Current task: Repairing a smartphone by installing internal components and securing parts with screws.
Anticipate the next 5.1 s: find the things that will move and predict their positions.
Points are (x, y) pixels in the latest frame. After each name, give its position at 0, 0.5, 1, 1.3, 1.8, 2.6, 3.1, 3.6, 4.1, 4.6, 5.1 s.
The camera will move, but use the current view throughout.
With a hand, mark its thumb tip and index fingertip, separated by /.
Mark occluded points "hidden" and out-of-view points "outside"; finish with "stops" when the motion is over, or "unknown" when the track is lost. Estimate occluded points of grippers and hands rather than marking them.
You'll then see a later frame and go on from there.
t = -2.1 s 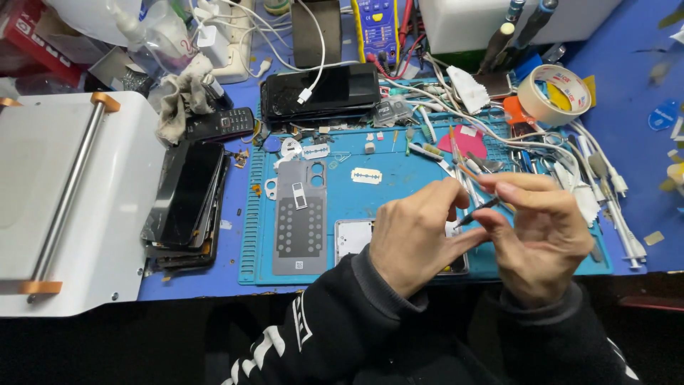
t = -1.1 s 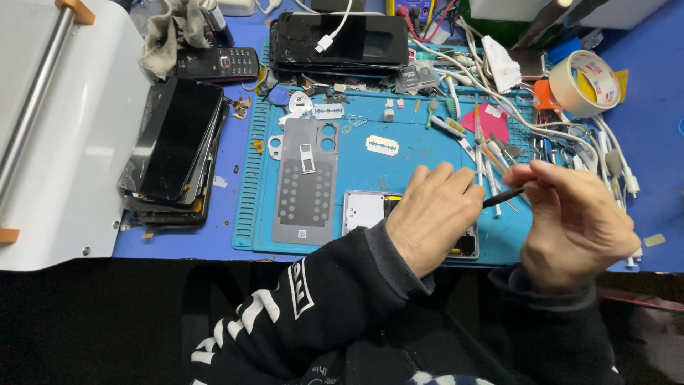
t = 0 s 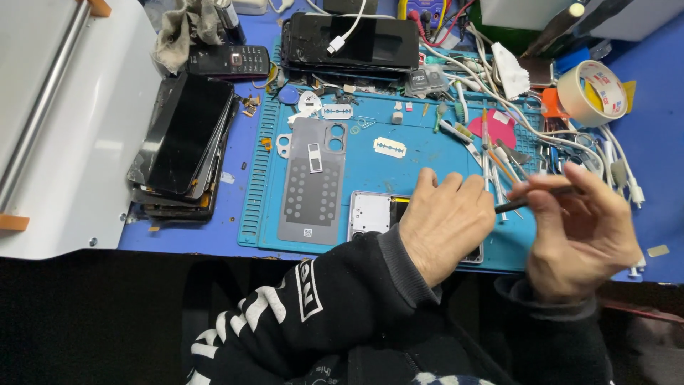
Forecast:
dark precision screwdriver: (529, 200) (566, 213) (567, 218) (559, 220) (577, 232) (577, 227) (554, 212) (530, 211) (519, 223) (530, 214) (522, 221)
left hand: (471, 215)/(470, 215) (479, 215)/(474, 213) (409, 219)/(406, 212) (285, 194)/(286, 191) (313, 176)/(312, 170) (456, 270)/(459, 225) (521, 235)/(541, 200) (529, 247)/(503, 218) (474, 229)/(477, 225) stops
right hand: (543, 195)/(573, 172) (593, 209)/(652, 193) (596, 211)/(611, 200) (606, 219)/(590, 204) (626, 248)/(599, 229) (590, 224)/(597, 210) (539, 211)/(581, 218) (530, 214)/(571, 204) (538, 206)/(579, 208) (555, 202)/(567, 191) (547, 205)/(574, 189)

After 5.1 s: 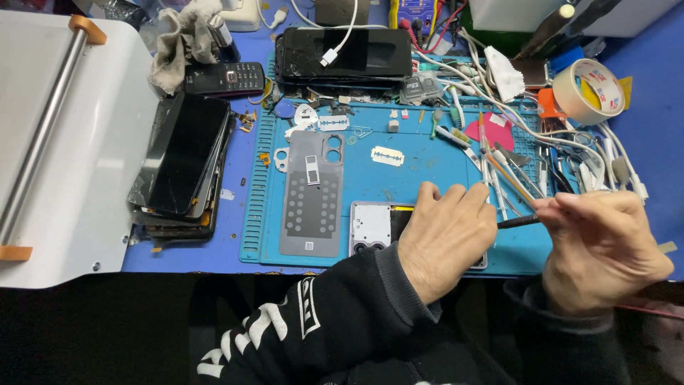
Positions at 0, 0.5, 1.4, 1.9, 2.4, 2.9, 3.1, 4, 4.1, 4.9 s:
dark precision screwdriver: (519, 221) (525, 214) (562, 225) (560, 234) (562, 247) (570, 206) (545, 229) (526, 243) stops
white charging cable: (354, 21) (354, 21) (354, 21) (354, 21) (354, 21) (354, 21) (354, 21) (354, 21) (354, 21) (351, 7)
left hand: (472, 232)/(475, 228) (475, 232)/(477, 230) (477, 231)/(475, 229) (299, 201)/(296, 201) (303, 203)/(301, 199) (427, 247)/(431, 210) (429, 252)/(434, 223) (280, 190)/(282, 163) (281, 151)/(285, 137) (323, 40)/(324, 26)
right hand: (542, 205)/(567, 188) (552, 203)/(561, 180) (601, 219)/(634, 202) (618, 226)/(599, 210) (614, 256)/(584, 241) (604, 187)/(624, 174) (523, 225)/(535, 205) (517, 170)/(518, 129) (511, 156)/(512, 114) (518, 157)/(514, 119)

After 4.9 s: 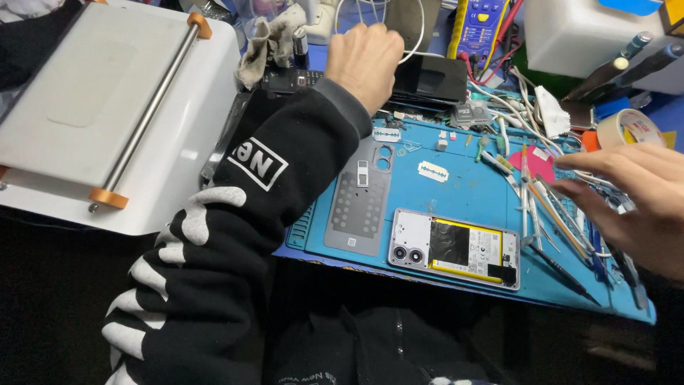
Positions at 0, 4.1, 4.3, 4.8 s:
dark precision screwdriver: (562, 274) (562, 274) (573, 283) (630, 263)
white charging cable: (419, 37) hidden (426, 62) (426, 62)
left hand: (386, 63)/(389, 51) (541, 84)/(544, 51) (485, 305)/(500, 288) (502, 319)/(510, 267)
right hand: (560, 195)/(562, 159) (570, 305)/(585, 272) (564, 319)/(573, 286) (605, 279)/(617, 272)

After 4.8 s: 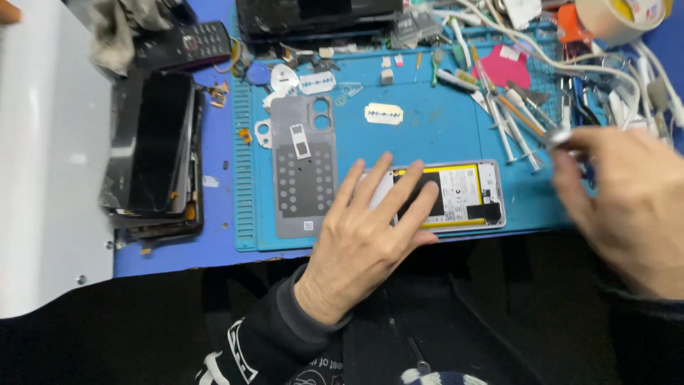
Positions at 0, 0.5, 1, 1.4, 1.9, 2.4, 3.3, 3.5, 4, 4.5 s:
dark precision screwdriver: (559, 144) (581, 182) (579, 183) (566, 181) (545, 177) (515, 159) (504, 166) (496, 173) (508, 161) (515, 166)
left hand: (432, 239)/(430, 184) (433, 237)/(422, 180) (432, 235)/(423, 184) (429, 239)/(420, 188) (438, 235)/(431, 186) (513, 174)/(500, 154) (459, 184)/(470, 172) (454, 183)/(461, 175) (451, 182)/(458, 174) (445, 187)/(459, 175)
right hand: (540, 166)/(552, 155) (574, 196)/(577, 176) (562, 165)/(563, 174) (552, 168)/(558, 171) (528, 183)/(592, 157) (527, 141)/(558, 146) (530, 141)/(538, 118) (516, 148)/(549, 135) (532, 147)/(542, 115) (537, 145)/(564, 120)

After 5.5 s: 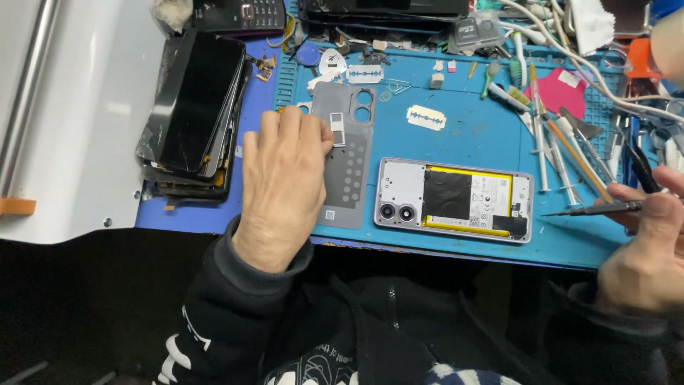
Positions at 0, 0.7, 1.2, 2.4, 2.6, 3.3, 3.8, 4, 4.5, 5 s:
dark precision screwdriver: (607, 209) (622, 200) (623, 210) (585, 194) (582, 202) (588, 193) (586, 191) (581, 200) (603, 191) (626, 199)
left hand: (324, 142)/(323, 140) (484, 236)/(492, 187) (500, 243)/(502, 191) (597, 213)/(558, 188) (573, 224)/(557, 194) (517, 204)/(529, 194) (515, 203)/(525, 193) (519, 205)/(527, 197) (523, 207)/(521, 202) (488, 191)/(489, 185)
right hand: (660, 206)/(662, 183) (643, 195)/(654, 183) (638, 204)/(655, 189) (602, 186)/(646, 180) (630, 184)/outside (628, 186)/(659, 158) (629, 171)/(656, 155) (624, 189)/(647, 169) (636, 179)/(667, 163) (676, 191)/outside

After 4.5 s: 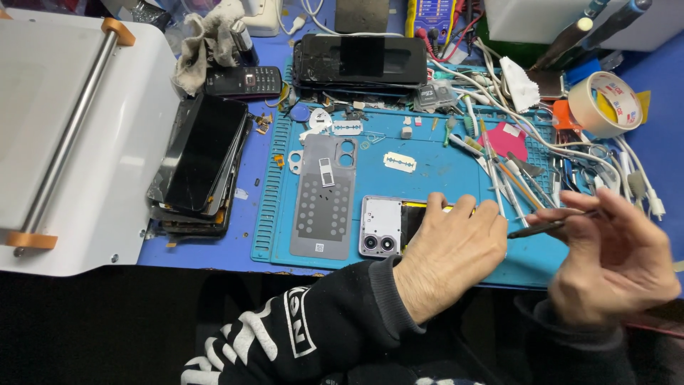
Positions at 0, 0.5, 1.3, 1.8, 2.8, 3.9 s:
dark precision screwdriver: (547, 227) (571, 233) (584, 254) (595, 260) (561, 253) (536, 245)
left hand: (486, 242)/(484, 239) (454, 229)/(455, 225) (331, 176)/(331, 160) (487, 279)/(486, 228) (539, 273)/(556, 236) (528, 273)/(521, 233)
right hand: (569, 216)/(590, 203) (607, 226)/(639, 211) (632, 266)/(602, 251) (625, 254)/(611, 247) (556, 260)/(598, 254) (559, 230)/(580, 219)

